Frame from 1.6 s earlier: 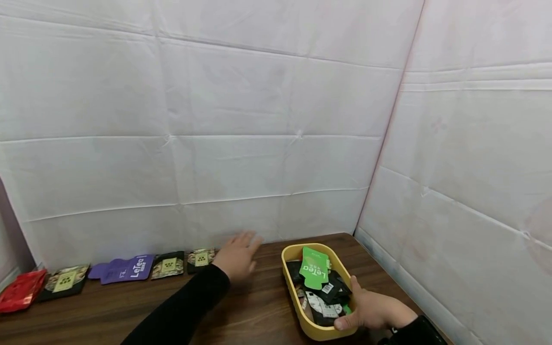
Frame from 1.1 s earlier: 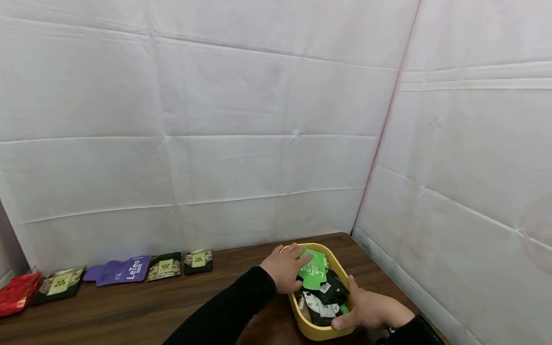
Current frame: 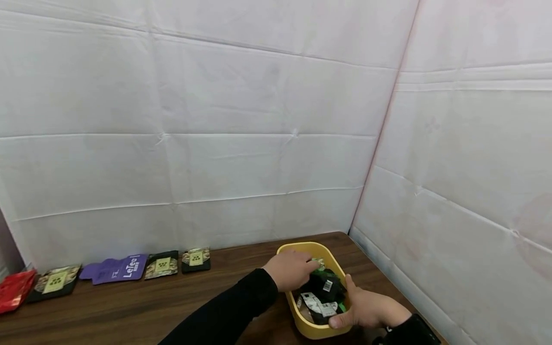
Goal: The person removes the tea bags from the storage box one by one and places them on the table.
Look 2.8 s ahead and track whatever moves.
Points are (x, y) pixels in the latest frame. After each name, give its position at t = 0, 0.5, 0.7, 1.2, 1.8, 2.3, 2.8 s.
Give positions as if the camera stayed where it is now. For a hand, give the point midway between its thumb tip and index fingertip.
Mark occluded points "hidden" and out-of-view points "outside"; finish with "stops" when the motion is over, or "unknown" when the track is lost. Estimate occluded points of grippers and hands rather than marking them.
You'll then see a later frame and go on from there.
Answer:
green LeTea packet: (317, 265) (305, 239) (278, 225) (258, 238) (233, 253) stops
left hand: (314, 270) (295, 238) (270, 229) (242, 244) (258, 247) (313, 257) (316, 268)

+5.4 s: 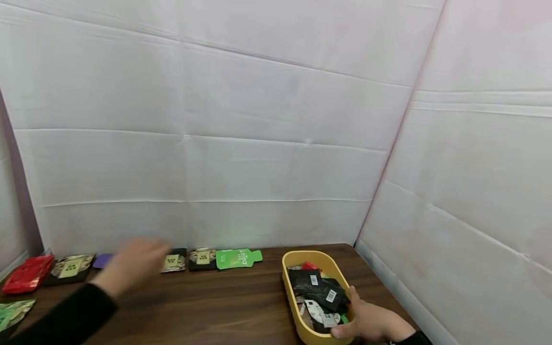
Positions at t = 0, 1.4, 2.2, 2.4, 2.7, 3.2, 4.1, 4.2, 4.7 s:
black tea bag with red label: (308, 281) (290, 248) (82, 301) (68, 307) hidden hidden (58, 307) stops
left hand: (191, 252) (286, 258) (82, 309) (68, 316) unknown

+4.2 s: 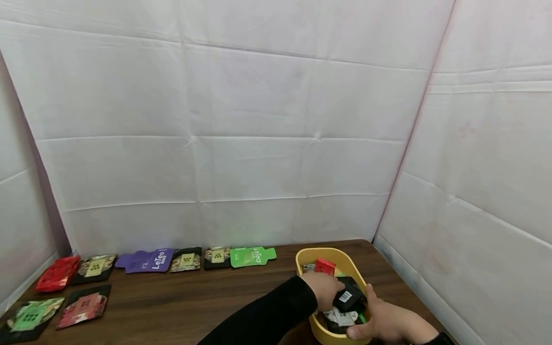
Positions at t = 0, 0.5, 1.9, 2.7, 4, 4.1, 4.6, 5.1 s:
black tea bag with beige label: (348, 295) (346, 283) (142, 293) stops
black tea bag with gray label: hidden (346, 295) (346, 295) (346, 295) (354, 298) (353, 300) (328, 284) (209, 272)
left hand: (340, 293) (333, 279) (135, 298) (255, 287) (341, 307) (341, 306) (318, 280) (206, 275)

